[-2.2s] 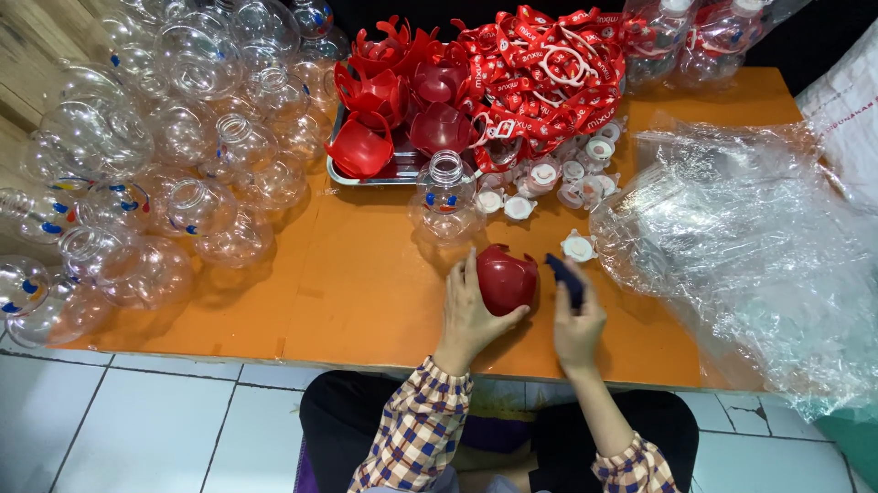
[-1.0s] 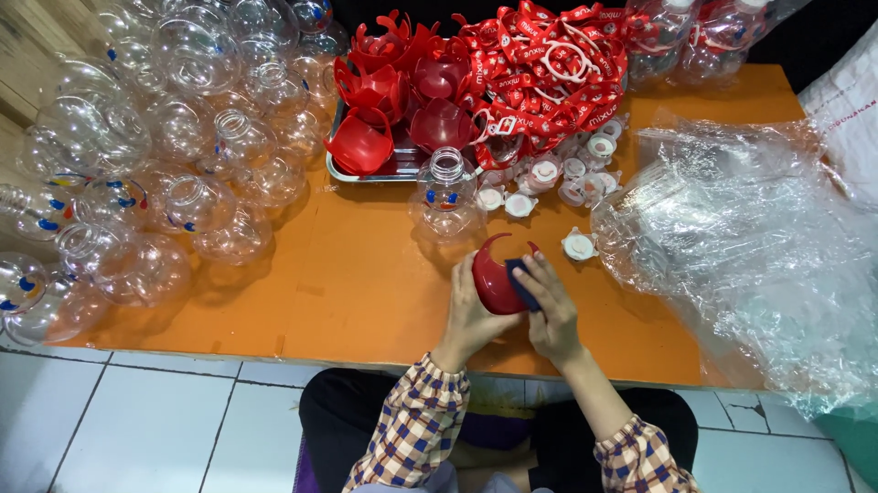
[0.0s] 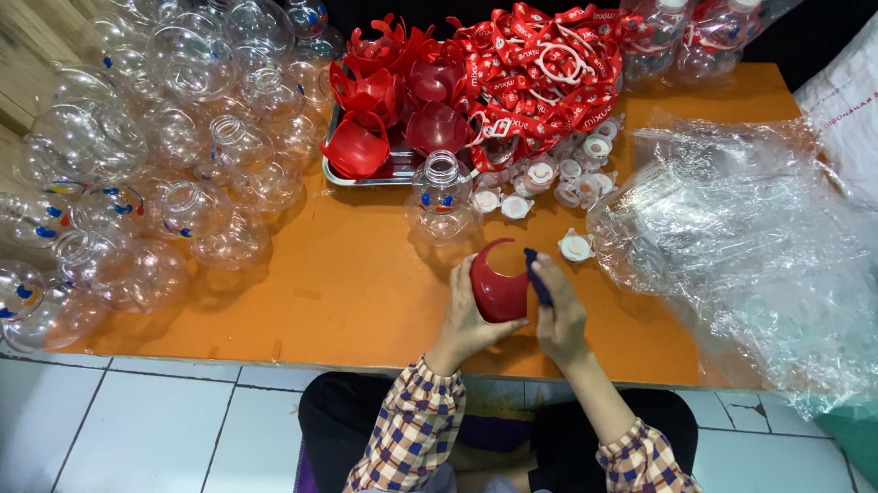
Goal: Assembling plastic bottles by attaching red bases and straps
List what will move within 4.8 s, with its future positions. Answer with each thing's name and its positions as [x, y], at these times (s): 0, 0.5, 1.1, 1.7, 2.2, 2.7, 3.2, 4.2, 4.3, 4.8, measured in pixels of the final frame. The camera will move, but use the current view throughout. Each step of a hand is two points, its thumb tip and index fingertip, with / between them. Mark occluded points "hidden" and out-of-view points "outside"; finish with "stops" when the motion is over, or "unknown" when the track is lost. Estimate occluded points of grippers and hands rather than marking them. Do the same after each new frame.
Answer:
red plastic bottle base: [499, 285] [497, 285] [500, 286] [489, 272] [508, 268] [491, 281] [500, 287] [503, 286] [506, 286] [505, 268]
dark blue cloth: [538, 278] [528, 287] [537, 280] [495, 297] [483, 303] [490, 276] [503, 243] [508, 240] [521, 232] [483, 295]
left hand: [525, 327]/[476, 255] [521, 327]/[473, 257] [521, 326]/[476, 255] [492, 309]/[467, 253] [500, 304]/[485, 259] [500, 311]/[479, 256] [515, 316]/[482, 262] [521, 320]/[483, 259] [524, 321]/[483, 257] [507, 315]/[480, 261]
right hand: [548, 292]/[530, 266] [538, 299]/[520, 275] [548, 291]/[530, 268] [499, 323]/[480, 295] [491, 330]/[471, 304] [508, 287]/[477, 259] [520, 255]/[494, 239] [520, 249]/[496, 236] [534, 237]/[513, 224] [492, 312]/[471, 291]

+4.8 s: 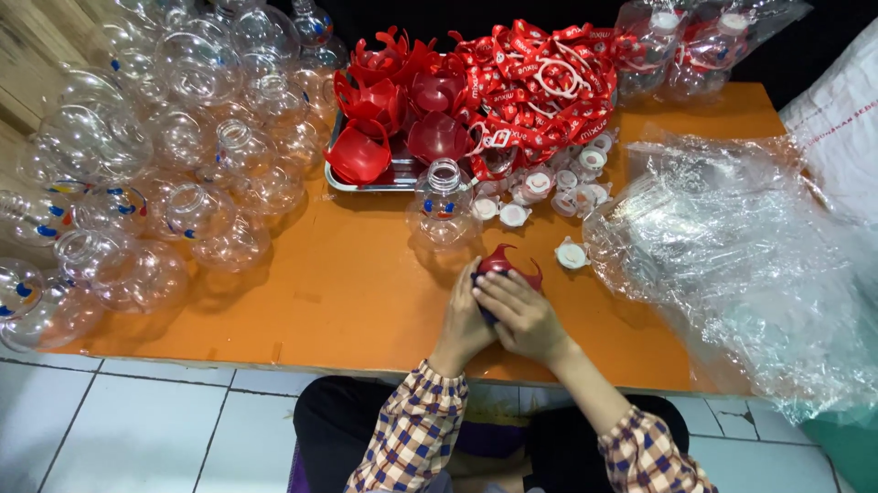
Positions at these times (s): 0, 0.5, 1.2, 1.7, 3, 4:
red plastic bottle base: [505, 271] [507, 274] [506, 279] [503, 281] [492, 278] [518, 292]
dark blue cloth: [484, 297] [495, 307] [512, 303] [510, 314] [530, 226] [533, 234]
left hand: [506, 317]/[481, 264] [507, 320]/[481, 263] [514, 326]/[484, 256] [513, 321]/[480, 257] [522, 310]/[464, 252] [522, 339]/[496, 267]
right hand: [493, 314]/[472, 293] [500, 319]/[477, 297] [521, 320]/[494, 300] [515, 331]/[491, 307] [520, 244]/[523, 216] [515, 262]/[513, 248]

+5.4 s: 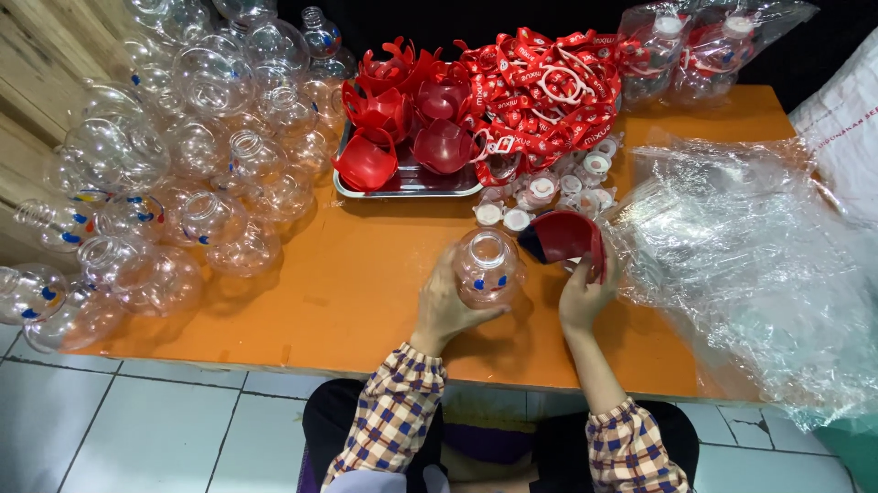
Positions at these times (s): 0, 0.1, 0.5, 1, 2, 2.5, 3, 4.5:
red plastic bottle base: [567, 240] [561, 239] [533, 222] [497, 219] [473, 241] [471, 237] [467, 240] [482, 234]
left hand: [510, 313]/[460, 242] [508, 312]/[459, 243] [505, 311]/[463, 249] [501, 319]/[464, 249] [505, 327]/[476, 253] [510, 328]/[472, 249] [506, 332]/[477, 254] [513, 326]/[479, 235]
right hand: [591, 255]/[604, 238] [585, 252]/[595, 233] [563, 228]/[561, 205] [509, 221]/[504, 196] [504, 254]/[501, 221] [505, 245]/[499, 215] stops

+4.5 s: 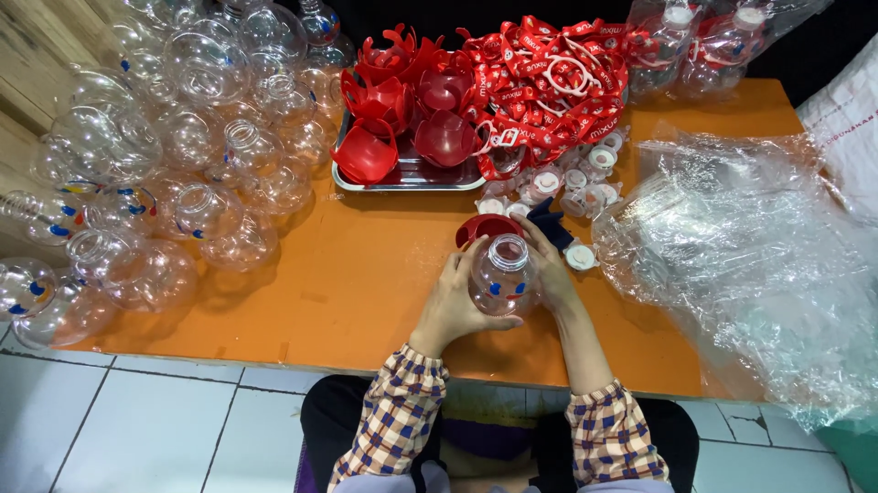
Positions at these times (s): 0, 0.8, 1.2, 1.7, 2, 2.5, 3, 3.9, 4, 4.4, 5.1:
red plastic bottle base: [487, 231] [487, 236] [488, 236] [488, 238] [488, 237] [488, 238] [490, 241] [496, 268] [496, 269] [495, 271] [492, 264]
clear snowman-shaped bottle: [503, 277] [505, 279] [502, 278] [499, 278] [499, 277] [499, 277] [500, 279] [498, 265] [497, 264] [498, 265] [493, 260]
left hand: [520, 326]/[485, 233] [520, 324]/[479, 252] [524, 319]/[481, 257] [524, 320]/[479, 263] [522, 321]/[477, 263] [521, 320]/[477, 265] [521, 321]/[476, 267] [515, 304]/[469, 254] [514, 303]/[470, 253] [521, 316]/[471, 244] [513, 302]/[460, 248]
right hand: [515, 242]/[512, 212] [513, 242]/[509, 213] [512, 248]/[505, 213] [522, 252]/[509, 218] [523, 254]/[508, 220] [525, 255]/[509, 223] [525, 258]/[508, 225] [540, 259]/[524, 240] [538, 261]/[528, 245] [538, 261]/[525, 250] [568, 268]/[571, 254]

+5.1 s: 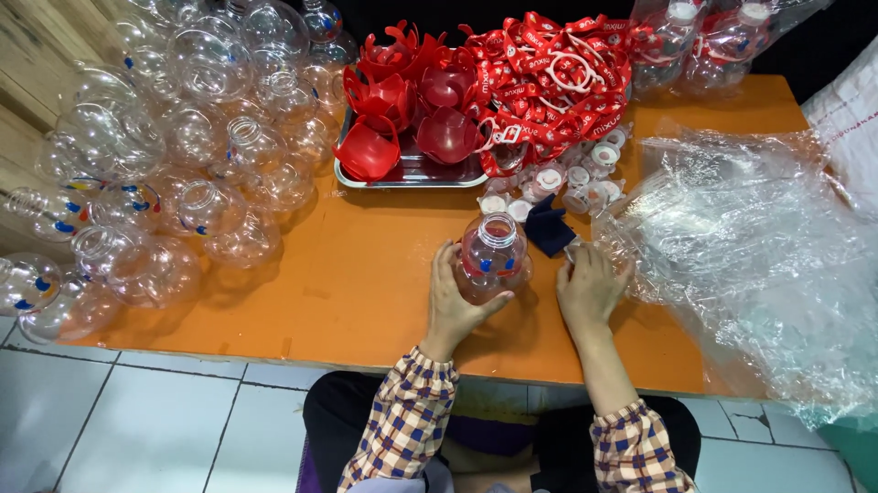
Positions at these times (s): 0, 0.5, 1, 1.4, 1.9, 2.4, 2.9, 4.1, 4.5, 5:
clear snowman-shaped bottle: [492, 257] [494, 259] [486, 261] [488, 263] [487, 261] [490, 251] [485, 243] [494, 251] [492, 250] [503, 242]
white bottle cap: [576, 251] [565, 240] [494, 222] [498, 229] [499, 222] [536, 178] [579, 178] hidden hidden hidden
white bottle cap: [549, 179] [549, 179] [549, 179] [549, 179] [549, 179] [549, 179] [549, 179] [503, 215] stops
left hand: [513, 300]/[459, 246] [514, 307]/[460, 247] [514, 304]/[461, 246] [514, 306]/[461, 246] [514, 305]/[461, 245] [509, 296]/[455, 239] [504, 284]/[449, 229] [511, 296]/[467, 233] [510, 299]/[465, 234] [523, 246]/[496, 198]
right hand: [568, 265]/[571, 252] [559, 254]/[566, 257] [491, 243]/[487, 225] [508, 256]/[496, 234] [474, 222]/[519, 215] [524, 197]/[552, 174] [572, 189]/[581, 167] [512, 236]/[500, 213] [508, 241]/[491, 224] [502, 231]/[495, 217]

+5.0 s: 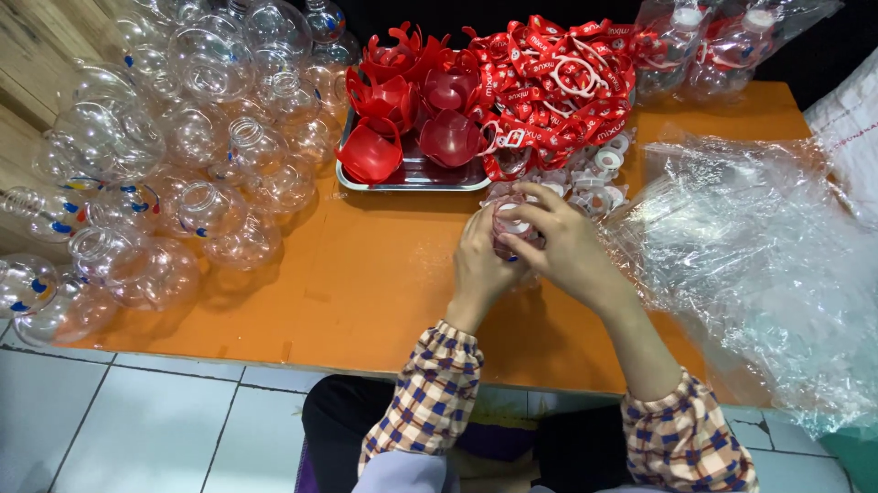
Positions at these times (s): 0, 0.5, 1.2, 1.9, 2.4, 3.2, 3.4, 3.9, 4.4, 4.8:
right hand: [511, 236]/[504, 221] [508, 237]/[498, 220] [508, 239]/[504, 222] [496, 233]/[505, 217] [510, 243]/[515, 206] [497, 242]/[513, 201] [504, 244]/[503, 202] [515, 242]/[494, 203] [509, 248]/[491, 207] [491, 241]/[509, 211]

